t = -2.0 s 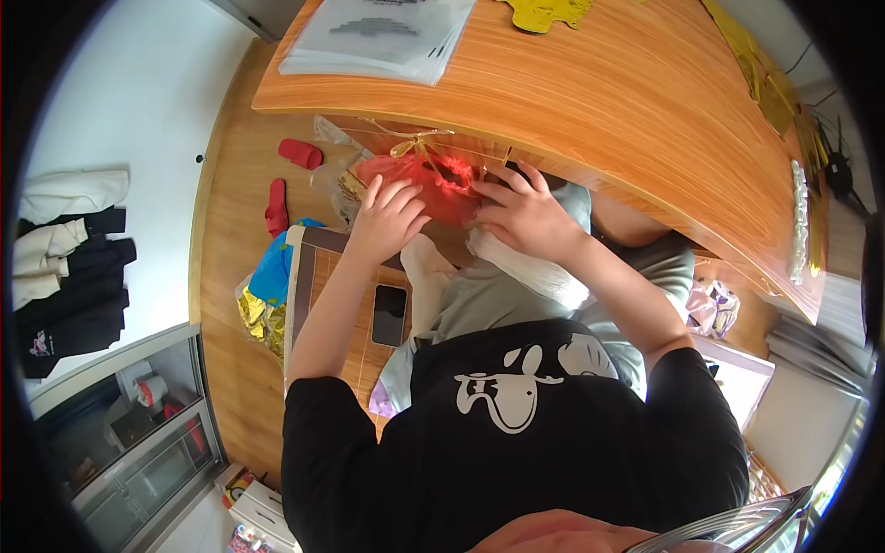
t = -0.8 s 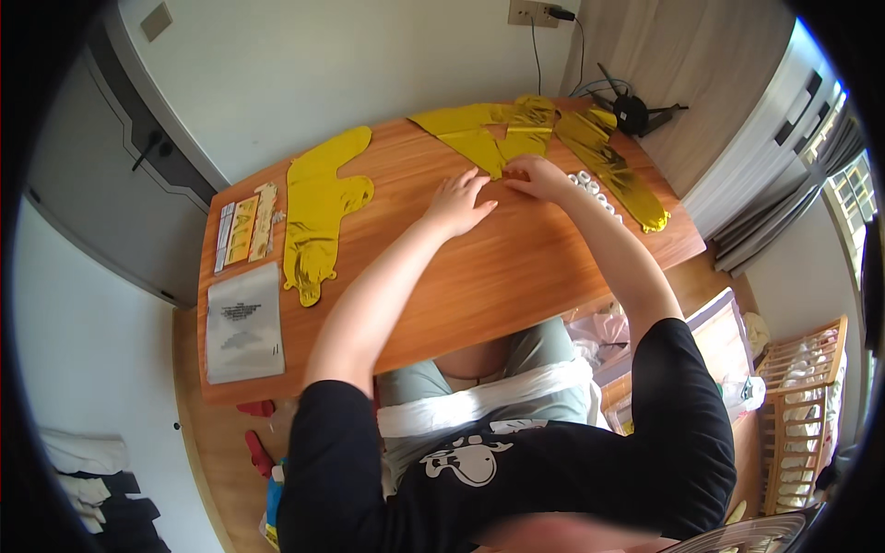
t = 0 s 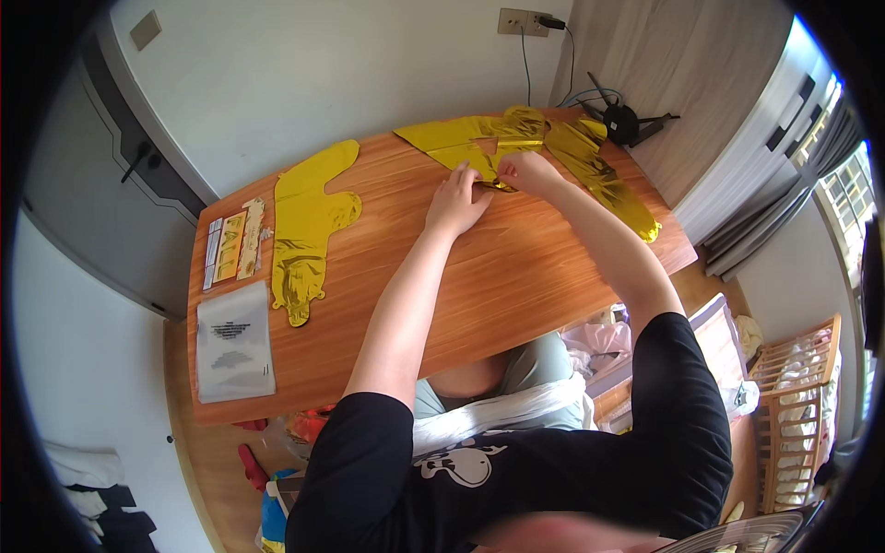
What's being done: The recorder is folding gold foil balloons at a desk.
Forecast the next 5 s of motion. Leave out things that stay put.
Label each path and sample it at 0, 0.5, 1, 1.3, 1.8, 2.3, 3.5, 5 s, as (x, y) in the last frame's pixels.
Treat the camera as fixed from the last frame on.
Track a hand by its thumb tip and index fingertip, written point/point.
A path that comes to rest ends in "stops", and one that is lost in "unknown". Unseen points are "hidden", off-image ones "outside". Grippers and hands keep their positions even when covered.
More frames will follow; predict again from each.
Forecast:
gold foil letter A balloon: (467, 140) (468, 134) (469, 104) (471, 86) (534, 51) (665, 112) (498, 303) (392, 303)
left hand: (492, 195)/(477, 174) (497, 208)/(487, 184) (502, 210)/(494, 189) (502, 210)/(494, 190) (499, 209)/(493, 190) (558, 200)/(524, 125) (401, 264)/(391, 279) (316, 311)/(292, 305)
right hand: (501, 179)/(500, 173) (497, 162)/(491, 157) (518, 48)/(511, 45) (528, 10)/(521, 4) outside (633, 161)/(624, 140) (468, 169)/(465, 146) (304, 309)/(303, 299)

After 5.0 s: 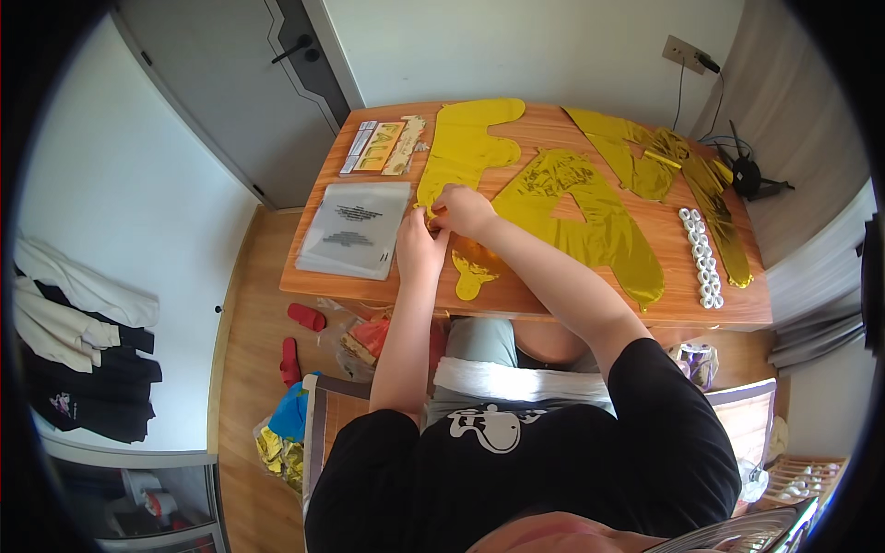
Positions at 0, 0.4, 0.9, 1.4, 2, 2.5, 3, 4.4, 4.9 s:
gold foil letter F balloon: (463, 145) (449, 147) (494, 129) (642, 67) (587, 216) (593, 225) (598, 213) stops
gold foil letter L balloon: (716, 210) (716, 210) (716, 210) (716, 210) (716, 210) (716, 210) (716, 210) (716, 210) (766, 231)
left hand: (446, 227)/(427, 212) (434, 228)/(416, 214) (442, 226)/(431, 218) (446, 225)/(431, 215) (480, 258)/(479, 239) (484, 257)/(485, 231) (469, 251)/(472, 227) (547, 239)/(558, 226) (720, 262)/(727, 253)
right hand: (436, 221)/(436, 212) (424, 210)/(427, 207) (533, 113)/(528, 116) (653, 67)/(660, 69) (590, 316)/(580, 298) (589, 324)/(589, 301) (762, 538)/(740, 531) (743, 269)/(746, 264) (724, 277)/(727, 273)

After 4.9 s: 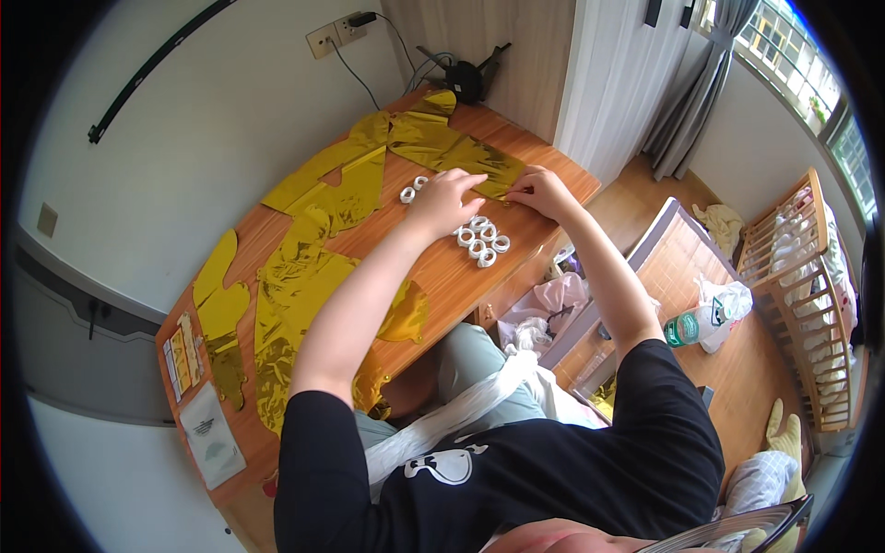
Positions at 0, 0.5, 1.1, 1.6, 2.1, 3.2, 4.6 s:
gold foil letter L balloon: (456, 151) (459, 154) (460, 150) (460, 147) (459, 148) (454, 144) (548, 99)
left hand: (480, 201)/(483, 182) (491, 191)/(493, 185) (496, 195)/(492, 191) (495, 184)/(490, 186) (490, 177)/(486, 180) (494, 182)/(487, 179) (498, 147)/(456, 100)
right hand: (510, 198)/(511, 190) (503, 198)/(505, 191) (511, 201)/(509, 191) (508, 188)/(510, 184) (507, 189)/(508, 174) (507, 184)/(511, 183) (578, 148)/(582, 135)

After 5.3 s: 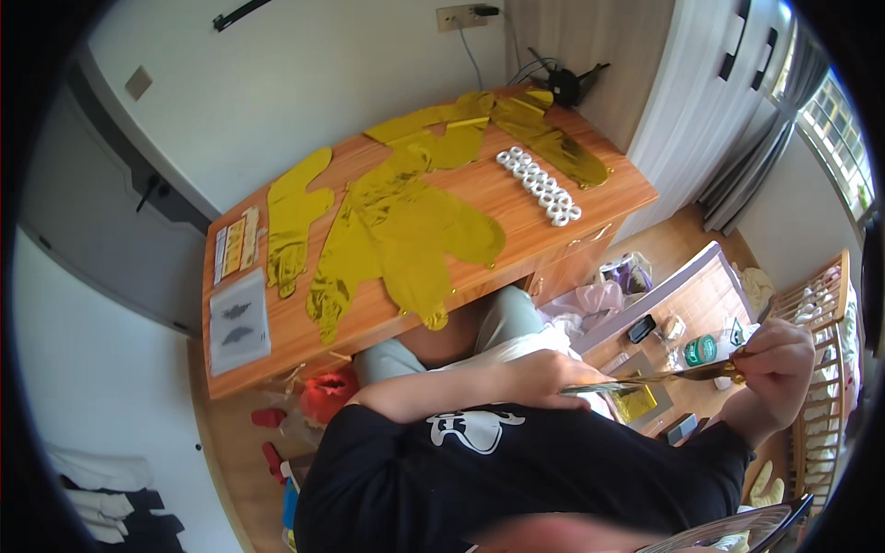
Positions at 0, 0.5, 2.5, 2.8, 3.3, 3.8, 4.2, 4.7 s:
gold foil letter A balloon: (353, 249) (353, 249) (353, 249) (353, 249) (361, 266) (364, 284) stops
gold foil letter L balloon: (664, 377) (579, 289) (409, 258) (406, 256) (403, 258) (398, 259) stops
left hand: (582, 415)/(611, 382) (497, 302)/(490, 291) (382, 249)/(360, 220) (377, 248)/(354, 219) (360, 287)/(343, 235) (367, 281)/(342, 228) (370, 259)/(348, 217) (376, 261)/(362, 220)
right hand: (739, 382)/(741, 364) (717, 235)/(711, 216) (427, 237)/(415, 215) (428, 234)/(414, 211) (436, 251)/(417, 216) (432, 251)/(415, 217) unknown

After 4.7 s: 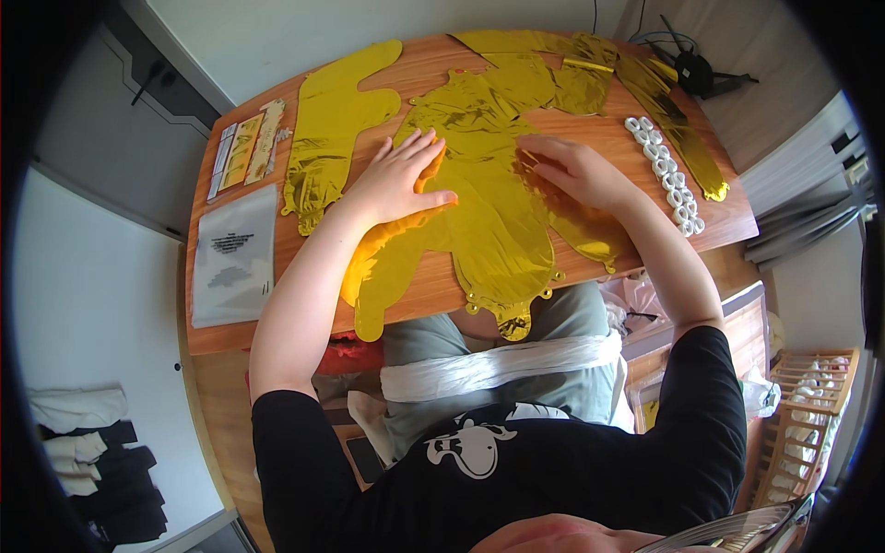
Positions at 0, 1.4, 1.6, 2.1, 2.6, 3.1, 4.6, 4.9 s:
gold foil letter F balloon: (519, 86) (519, 86) (519, 86) (519, 86) (519, 86) (519, 86) (516, 86) (456, 71)
left hand: (452, 201)/(439, 139) (446, 172)/(428, 125) (454, 191)/(435, 131) (451, 192)/(433, 132) unknown
right hand: (540, 175)/(524, 143) (542, 174)/(531, 157) (545, 176)/(534, 159) unknown

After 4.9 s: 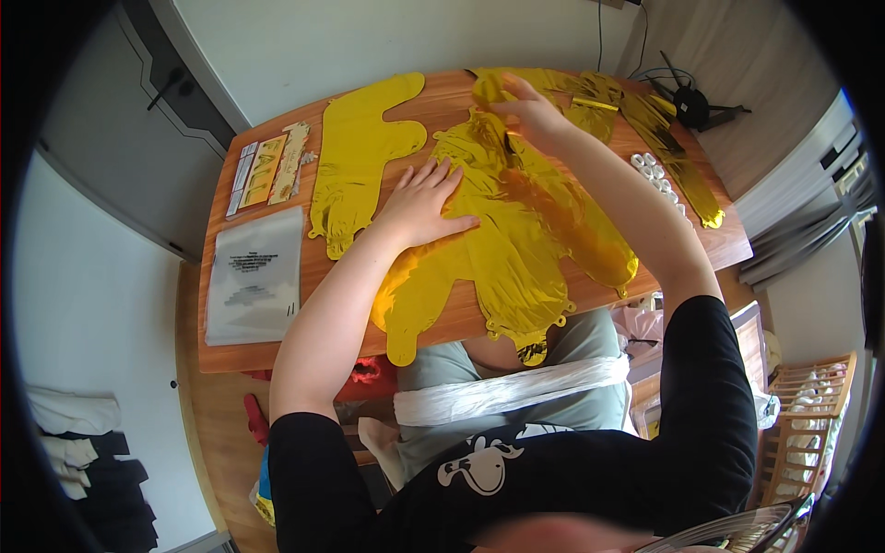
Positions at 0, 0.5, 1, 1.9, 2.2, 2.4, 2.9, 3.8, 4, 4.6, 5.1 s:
gold foil letter A balloon: (454, 257) (454, 257) (454, 257) (454, 257) (454, 257) (454, 257) (535, 220) (498, 226) (498, 226) (494, 229) (489, 236)
gold foil letter F balloon: (491, 108) (491, 143) (478, 147) (474, 147) (482, 144) stops
right hand: (497, 102)/(503, 77) (510, 118)/(500, 104) (491, 130)/(487, 122) (478, 140)/(481, 108) (525, 116)/(533, 98) (611, 219)/(629, 209) (615, 259)/(624, 234) (534, 299)/(529, 284) (548, 243)/(539, 241) (524, 180)/(516, 163) (508, 191)/(508, 154)

